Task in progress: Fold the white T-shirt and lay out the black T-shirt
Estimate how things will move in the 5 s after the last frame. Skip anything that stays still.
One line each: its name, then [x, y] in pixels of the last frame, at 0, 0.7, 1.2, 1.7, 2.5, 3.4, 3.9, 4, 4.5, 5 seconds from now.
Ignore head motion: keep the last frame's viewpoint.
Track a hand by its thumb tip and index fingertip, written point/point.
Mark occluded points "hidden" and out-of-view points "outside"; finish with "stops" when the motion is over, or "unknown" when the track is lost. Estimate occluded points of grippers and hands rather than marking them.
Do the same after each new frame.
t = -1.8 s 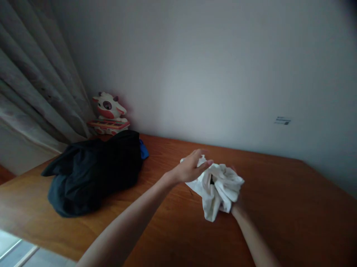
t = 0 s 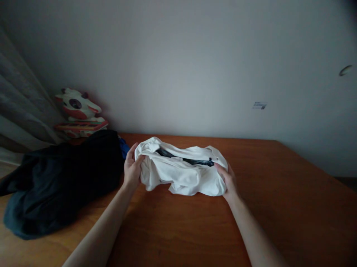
white T-shirt with dark print: [182, 168] [177, 172] [180, 195] [181, 193] [178, 199] [187, 211] stops
left hand: [147, 155]/[140, 146] [166, 179]/[172, 170] [169, 176]/[170, 179] [172, 193]/[176, 179] [155, 170]/[160, 161] [168, 184]/[170, 183] [144, 153]/[145, 154] [146, 154]/[147, 158] [153, 159]/[154, 159] [143, 157]/[145, 162]
right hand: [215, 164]/[216, 157] [202, 176]/[201, 176] [195, 181]/[193, 169] [196, 180]/[197, 181] [204, 177]/[199, 174] [196, 178]/[196, 163] unknown

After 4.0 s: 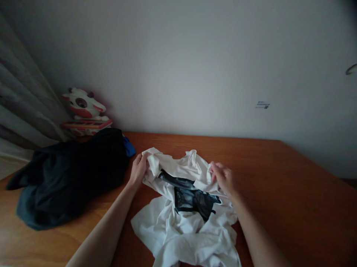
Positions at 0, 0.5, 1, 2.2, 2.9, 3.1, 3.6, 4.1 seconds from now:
white T-shirt with dark print: [188, 209] [188, 210] [189, 210] [189, 208] [189, 202] stops
left hand: [149, 152]/[150, 155] [157, 156]/[157, 157] [146, 155]/[148, 160] [143, 155]/[146, 152] [159, 159]/[159, 158] [166, 171]/[165, 164] [156, 163]/[154, 159] [155, 161]/[155, 161]
right hand: [212, 165]/[211, 177] [207, 173]/[205, 170] unknown

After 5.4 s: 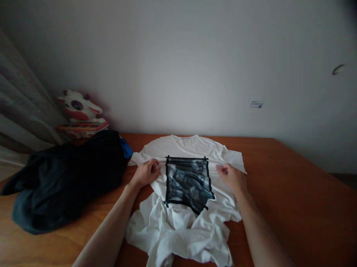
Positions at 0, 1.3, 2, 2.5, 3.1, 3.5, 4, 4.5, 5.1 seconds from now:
white T-shirt with dark print: [186, 200] [186, 198] [190, 197] [192, 198] [191, 197] [192, 198] [192, 197] [191, 194] [193, 188]
left hand: [160, 168]/[160, 166] [108, 190]/[117, 192] [128, 216]/[133, 209] [155, 183]/[151, 170] [146, 181]/[143, 168] [144, 173]/[141, 165] [141, 160]/[142, 158] [164, 159]/[159, 150] [160, 160]/[159, 158]
right hand: [217, 166]/[222, 172] [249, 206]/[241, 213] [262, 217]/[272, 233] [230, 212]/[229, 195] [235, 170]/[234, 161] [234, 171]/[237, 167] [226, 169]/[229, 162] [223, 159]/[229, 155] [231, 165]/[231, 167]

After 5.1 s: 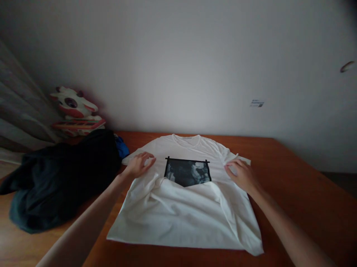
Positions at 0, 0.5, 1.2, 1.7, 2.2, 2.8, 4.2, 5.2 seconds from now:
white T-shirt with dark print: [187, 190] [187, 194] [188, 196] [189, 197] [188, 197] [190, 195] stops
left hand: [155, 161]/[155, 159] [142, 183]/[144, 188] [159, 187]/[156, 173] [164, 174]/[160, 163] [142, 162]/[143, 159] [137, 159]/[135, 159] [149, 178]/[152, 176] [154, 152]/[157, 151]
right hand: [227, 168]/[227, 168] [245, 204]/[243, 210] [239, 183]/[238, 174] [232, 164]/[231, 157] [203, 158]/[207, 157] [190, 164]/[188, 163] [176, 158]/[177, 158] [180, 164]/[176, 161]

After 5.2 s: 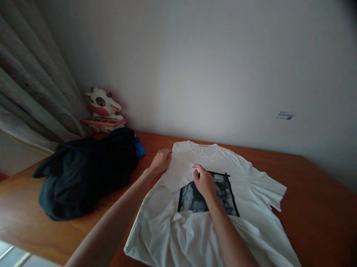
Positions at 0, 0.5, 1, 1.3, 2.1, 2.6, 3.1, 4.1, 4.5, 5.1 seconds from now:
left hand: [170, 155]/[173, 155] [182, 154]/[180, 149] [168, 191]/[176, 183] [163, 183]/[167, 184] [178, 174]/[181, 169] [189, 169]/[184, 156] [189, 169]/[183, 156] [230, 186]/[233, 181] [216, 164]/[215, 162] [218, 167]/[217, 166]
right hand: [196, 171]/[192, 167] [197, 169]/[193, 166] [196, 172]/[194, 168] [198, 170]/[195, 167] [191, 173]/[190, 170] [192, 172]/[189, 170] [226, 181]/[224, 181] [270, 183]/[270, 184] [232, 178]/[233, 166] [243, 193]/[242, 183]

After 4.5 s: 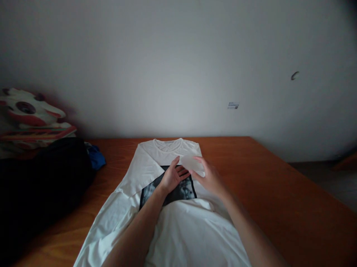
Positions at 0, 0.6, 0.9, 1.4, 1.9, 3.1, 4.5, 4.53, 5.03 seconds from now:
white T-shirt with dark print: [168, 202] [169, 202] [169, 203] [169, 202] [169, 202] [169, 200] [168, 210] [168, 210] [167, 216]
left hand: [179, 159]/[181, 156] [181, 162]/[181, 160] [182, 163]/[181, 160] [184, 167]/[182, 159] [197, 184]/[202, 177] [181, 171]/[179, 166] [140, 188]/[142, 186] [136, 197]/[136, 195] [79, 245]/[85, 243]
right hand: [193, 169]/[194, 158] [205, 180]/[204, 171] [208, 180]/[203, 173] [205, 183]/[204, 183] [207, 168]/[203, 168] [190, 151]/[193, 146] [198, 180]/[196, 184] [200, 186]/[198, 188] [220, 213]/[218, 210]

